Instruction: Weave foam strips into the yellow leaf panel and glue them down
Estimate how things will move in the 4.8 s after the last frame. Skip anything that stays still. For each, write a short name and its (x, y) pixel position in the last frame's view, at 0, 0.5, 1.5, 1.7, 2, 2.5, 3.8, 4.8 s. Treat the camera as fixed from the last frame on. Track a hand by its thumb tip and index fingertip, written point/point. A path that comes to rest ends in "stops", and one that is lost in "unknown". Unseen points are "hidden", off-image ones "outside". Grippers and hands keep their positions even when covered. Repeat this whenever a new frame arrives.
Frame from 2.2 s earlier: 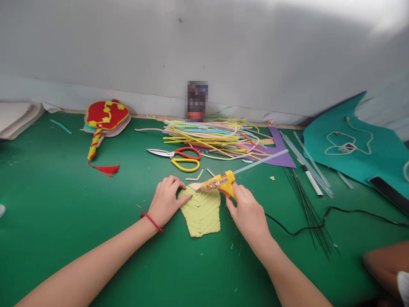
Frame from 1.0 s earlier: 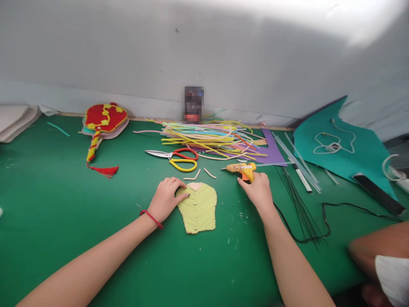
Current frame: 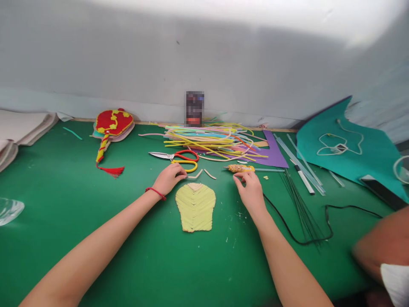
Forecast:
short bent pale pink strip: (195, 177) (200, 177) (199, 187) (200, 185) (199, 186) (197, 191) stops
left hand: (187, 175)/(186, 178) (190, 175)/(191, 172) (198, 185)/(195, 189) (196, 184)/(194, 187) (192, 181)/(191, 182) (187, 185)/(188, 186) stops
right hand: (235, 178)/(234, 177) (208, 174)/(206, 178) (205, 182)/(206, 185) (209, 179)/(210, 180) (209, 179)/(210, 181) (205, 183)/(207, 185) stops

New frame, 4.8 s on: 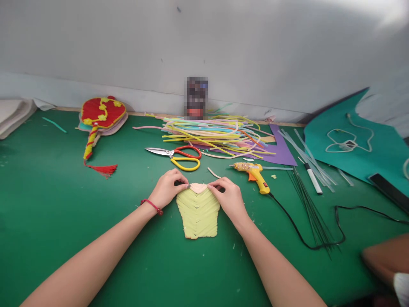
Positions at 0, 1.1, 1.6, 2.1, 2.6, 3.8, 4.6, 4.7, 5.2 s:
yellow hot glue gun: (253, 171) (253, 171) (253, 171) (253, 171) (255, 169) (242, 169) (229, 171) (225, 174) (222, 175)
left hand: (189, 184)/(188, 186) (188, 184)/(187, 186) (187, 183)/(188, 184) (188, 183)/(188, 185) (189, 183)/(188, 185) (194, 192)/(192, 189) (196, 185)/(191, 182) (196, 185)/(191, 182) (199, 186)/(200, 184)
right hand: (210, 185)/(208, 187) (202, 192)/(208, 190) (201, 193)/(209, 190) (202, 194)/(208, 189) (244, 175)/(239, 167) (238, 178)/(245, 177) (221, 186)/(224, 185) (217, 189)/(221, 189) (211, 190)/(220, 192)

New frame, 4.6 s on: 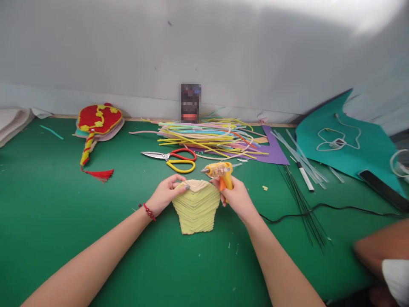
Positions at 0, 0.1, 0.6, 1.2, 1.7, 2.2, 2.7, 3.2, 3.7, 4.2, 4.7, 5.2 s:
yellow hot glue gun: (222, 171) (218, 174) (215, 175) (246, 160) (252, 164) (257, 168) stops
left hand: (190, 186)/(186, 183) (191, 186)/(187, 184) (193, 187)/(195, 185) (193, 186)/(193, 186) (192, 185)/(193, 185) (192, 184)/(192, 184) (192, 185)/(192, 185) (194, 186)/(191, 188) (190, 183)/(189, 184) (191, 184)/(186, 188) (192, 185)/(189, 187) (193, 187)/(191, 186)
right hand: (215, 186)/(218, 185) (211, 189)/(215, 190) (206, 191)/(214, 193) (240, 175)/(245, 170) (253, 175)/(257, 171) (233, 171)/(227, 169) (207, 187)/(203, 187) (204, 188)/(203, 188) stops

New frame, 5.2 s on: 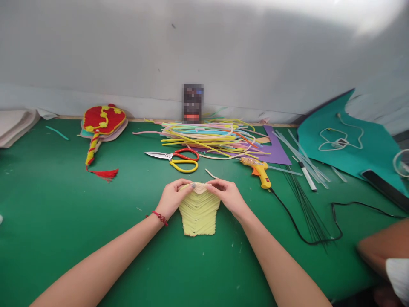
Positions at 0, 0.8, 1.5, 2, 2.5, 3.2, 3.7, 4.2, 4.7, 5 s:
short curved pale pink strip: (212, 174) (212, 174) (212, 174) (213, 173) (216, 172) (220, 170) stops
long pale pink strip: (227, 159) (227, 159) (227, 159) (227, 159) (227, 159) (217, 147) (221, 184) (218, 194) stops
red and yellow scissors: (176, 159) (176, 159) (176, 159) (172, 160) (153, 152) stops
left hand: (196, 186)/(194, 186) (197, 188)/(194, 189) (177, 173)/(184, 166) (178, 174)/(176, 172) (164, 166)/(164, 161) (175, 171)/(177, 171) (190, 191)/(186, 190) (190, 188)/(190, 178) (191, 185)/(190, 180) (193, 185)/(192, 183)
right hand: (206, 187)/(205, 186) (200, 195)/(202, 189) (233, 173)/(231, 173) (216, 178)/(216, 181) (212, 171)/(207, 168) (213, 145)/(208, 147) (222, 191)/(215, 188) (217, 194)/(214, 198) (218, 197)/(218, 201) (208, 201)/(209, 190)

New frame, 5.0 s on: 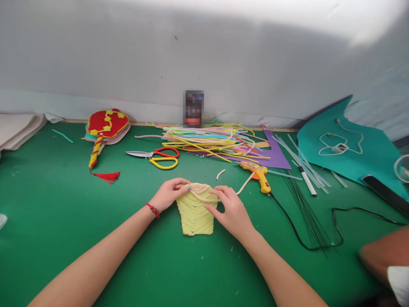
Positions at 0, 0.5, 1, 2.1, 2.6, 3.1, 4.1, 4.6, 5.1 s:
yellow woven leaf panel: (196, 210) (197, 213) (198, 214) (198, 216) (198, 216) (199, 218) (196, 213) (199, 215) (199, 215)
left hand: (193, 188)/(192, 187) (194, 190)/(192, 189) (194, 190)/(195, 190) (195, 192)/(192, 193) (194, 193)/(195, 189) (195, 192)/(194, 193) (191, 188)/(191, 189) (197, 188)/(199, 194) (198, 192)/(197, 194)
right hand: (208, 204)/(208, 193) (199, 194)/(202, 192) (200, 193)/(201, 192) (198, 196)/(198, 194) (198, 196)/(197, 194) (197, 197)/(197, 196) (201, 202)/(203, 205) (201, 199)/(201, 203) (203, 198)/(200, 201)

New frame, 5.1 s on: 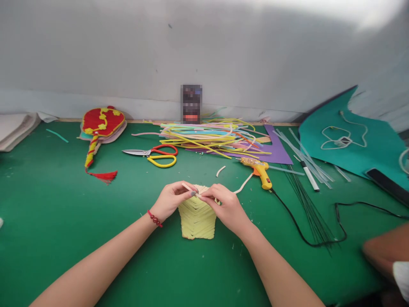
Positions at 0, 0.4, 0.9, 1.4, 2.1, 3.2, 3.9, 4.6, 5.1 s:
yellow woven leaf panel: (198, 214) (198, 214) (198, 214) (198, 214) (198, 214) (198, 214) (201, 218) (202, 221) (199, 222)
long pale pink strip: (222, 199) (223, 197) (224, 194) (221, 186) (220, 181) (219, 180) (234, 173) (232, 176) (224, 176)
left hand: (197, 191)/(196, 192) (200, 198)/(197, 198) (199, 202)/(197, 204) (201, 224)/(197, 227) (200, 207)/(198, 211) (191, 184)/(197, 203) (191, 196)/(187, 191) (195, 192)/(194, 194) (112, 158)/(113, 145)
right hand: (203, 197)/(199, 200) (206, 198)/(203, 201) (205, 203)/(203, 206) (201, 222)/(204, 219) (211, 187)/(210, 200) (210, 189)/(209, 196) (223, 177)/(221, 181) (223, 176)/(220, 180) (208, 182)/(206, 185)

